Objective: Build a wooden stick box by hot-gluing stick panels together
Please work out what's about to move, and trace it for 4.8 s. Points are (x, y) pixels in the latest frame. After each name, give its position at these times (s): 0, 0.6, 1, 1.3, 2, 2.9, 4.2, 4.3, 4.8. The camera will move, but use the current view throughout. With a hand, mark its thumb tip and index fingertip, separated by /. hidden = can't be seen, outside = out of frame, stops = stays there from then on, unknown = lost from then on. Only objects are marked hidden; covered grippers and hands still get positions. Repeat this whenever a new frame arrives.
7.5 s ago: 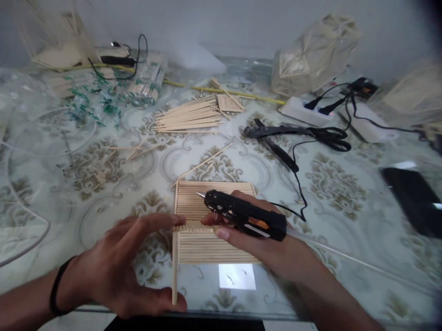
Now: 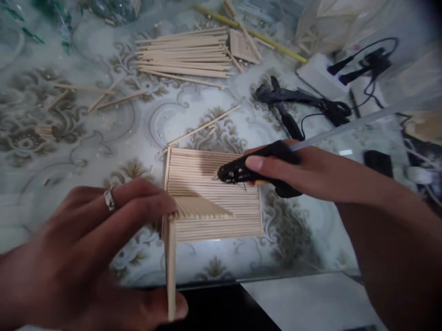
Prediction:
black hot glue gun: (266, 165) (325, 176) (315, 173) (313, 174) (309, 175) stops
single wooden stick: hidden hidden hidden hidden (172, 83) (223, 215) (226, 219) (226, 219) (223, 217)
left hand: (154, 279)/(154, 201) (163, 253)/(176, 203) (158, 254)/(179, 209) (165, 259)/(175, 210) (164, 258)/(176, 207) (176, 330)/(175, 212) (166, 293)/(172, 222) stops
right hand: (235, 161)/(245, 184) (318, 174)/(309, 182) (322, 174)/(335, 180) (289, 139)/(276, 141) (145, 93)/(141, 99) (281, 210)/(284, 234) (239, 221)/(245, 226) (230, 221)/(234, 226) (224, 217)/(226, 223)

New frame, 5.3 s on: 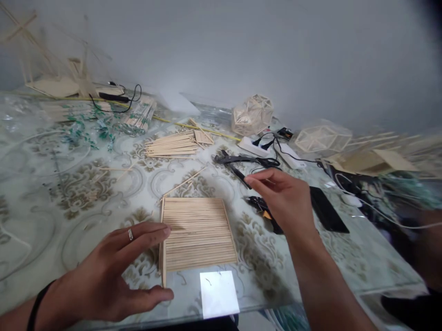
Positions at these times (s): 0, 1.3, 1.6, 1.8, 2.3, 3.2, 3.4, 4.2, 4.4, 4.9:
black plier-style cutter: (231, 163) hidden (230, 293) (220, 277) (202, 269) (207, 265) (205, 265) (232, 257) (271, 232) (236, 213)
single wooden stick: (190, 229) (191, 233) (186, 235) (184, 236) (179, 240) (181, 238) (179, 238) (185, 236) (187, 236) (190, 230)
left hand: (162, 284)/(167, 233) (167, 284)/(171, 240) (167, 278)/(169, 238) (169, 280)/(169, 237) (171, 286)/(170, 241) stops

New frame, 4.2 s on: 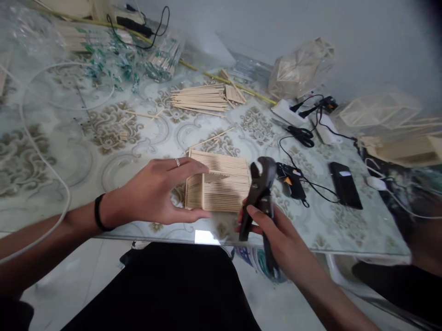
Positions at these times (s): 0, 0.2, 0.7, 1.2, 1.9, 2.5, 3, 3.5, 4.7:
black plier-style cutter: (260, 200) (316, 177) (280, 159) (287, 160) (282, 158) (280, 158) (301, 191) (255, 218) (242, 197)
single wooden stick: (222, 174) (225, 173) (227, 170) (233, 169) (235, 170) (237, 172) (235, 172) (233, 171) hidden
left hand: (206, 210)/(206, 174) (207, 210)/(207, 174) (207, 211)/(210, 171) (208, 193)/(212, 166) (230, 166)/(225, 172) (223, 168)/(214, 176) unknown
right hand: (247, 201)/(243, 205) (265, 186)/(265, 184) (247, 165)/(243, 175) (253, 165)/(246, 176) (250, 165)/(243, 176) (248, 167)/(243, 176) (283, 197)/(260, 205) (255, 217)/(244, 243) (219, 199)/(230, 218)

